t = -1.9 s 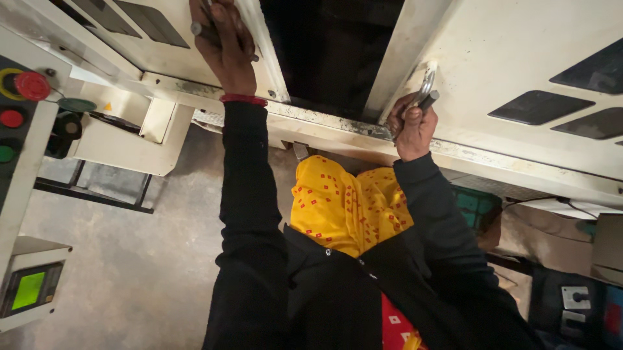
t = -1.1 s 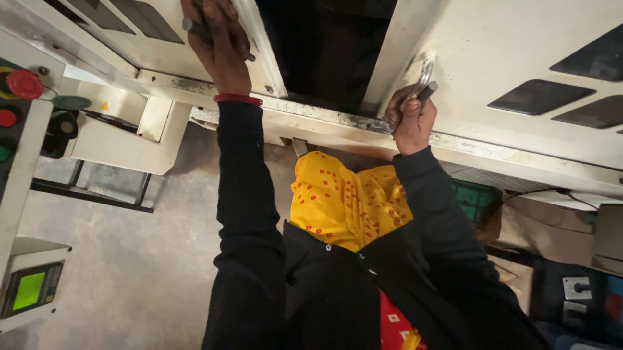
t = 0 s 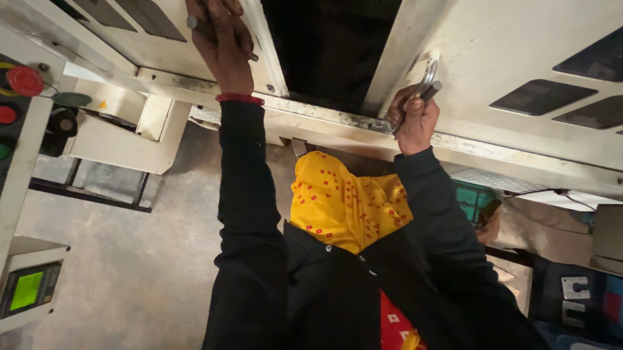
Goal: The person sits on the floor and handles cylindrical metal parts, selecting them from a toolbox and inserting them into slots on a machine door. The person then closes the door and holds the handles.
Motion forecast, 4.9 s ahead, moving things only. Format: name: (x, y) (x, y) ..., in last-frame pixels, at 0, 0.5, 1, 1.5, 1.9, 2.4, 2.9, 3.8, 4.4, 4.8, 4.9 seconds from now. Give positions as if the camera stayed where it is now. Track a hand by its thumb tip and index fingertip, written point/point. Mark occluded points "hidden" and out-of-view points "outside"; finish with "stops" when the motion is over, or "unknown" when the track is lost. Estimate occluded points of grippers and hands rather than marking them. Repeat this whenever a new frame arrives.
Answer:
cream sliding door with long handle: (164, 33) (161, 28) (161, 25) outside outside outside outside outside outside stops
cream sliding door with windows: (510, 66) (513, 63) (514, 62) (524, 65) (525, 64) (522, 58) (521, 57) (521, 56) (521, 57) stops
left hand: (212, 6)/(227, 10) (210, 4)/outside (210, 7)/outside outside (207, 5)/outside (202, 1)/outside stops

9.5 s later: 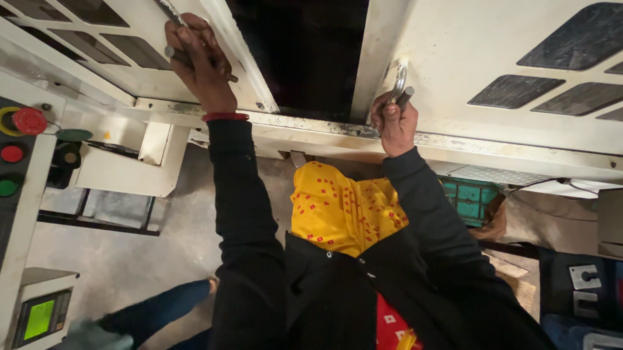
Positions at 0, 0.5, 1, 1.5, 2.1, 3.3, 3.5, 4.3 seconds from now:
cream sliding door with long handle: (141, 48) (140, 51) (141, 55) (140, 59) (128, 60) (78, 36) (79, 38) (85, 39)
cream sliding door with windows: (490, 60) (488, 61) (485, 62) (482, 62) (496, 62) (518, 60) (500, 63) (492, 62)
cylindrical steel rod: (197, 63) (196, 63) (194, 64) (193, 64) (168, 46) (98, 44) stops
cylindrical steel rod: (395, 107) (394, 107) (393, 108) (393, 108) (405, 112) (420, 113) (405, 114) (398, 112)
left hand: (179, 33)/(200, 31) (178, 34)/(200, 32) (179, 35)/(199, 32) (180, 34)/(199, 33) (168, 24)/(184, 27) (100, 27)/(80, 14) (97, 26)/(70, 13) (105, 34)/(73, 15)
right hand: (394, 108)/(377, 110) (393, 108)/(376, 110) (392, 108)/(375, 110) (391, 109)/(375, 109) (407, 107)/(394, 108) (417, 111)/(401, 110) (401, 112)/(387, 111) (394, 110)/(379, 112)

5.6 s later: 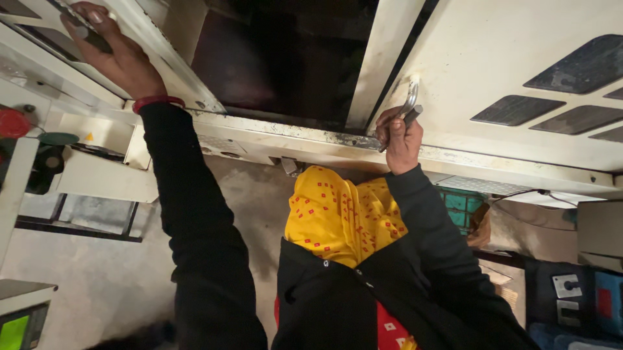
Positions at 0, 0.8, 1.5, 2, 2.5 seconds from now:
left hand: (99, 27)/(71, 5) (100, 22)/(85, 5) (97, 18)/(84, 3) (96, 15)/(96, 7) (99, 15)/(101, 8)

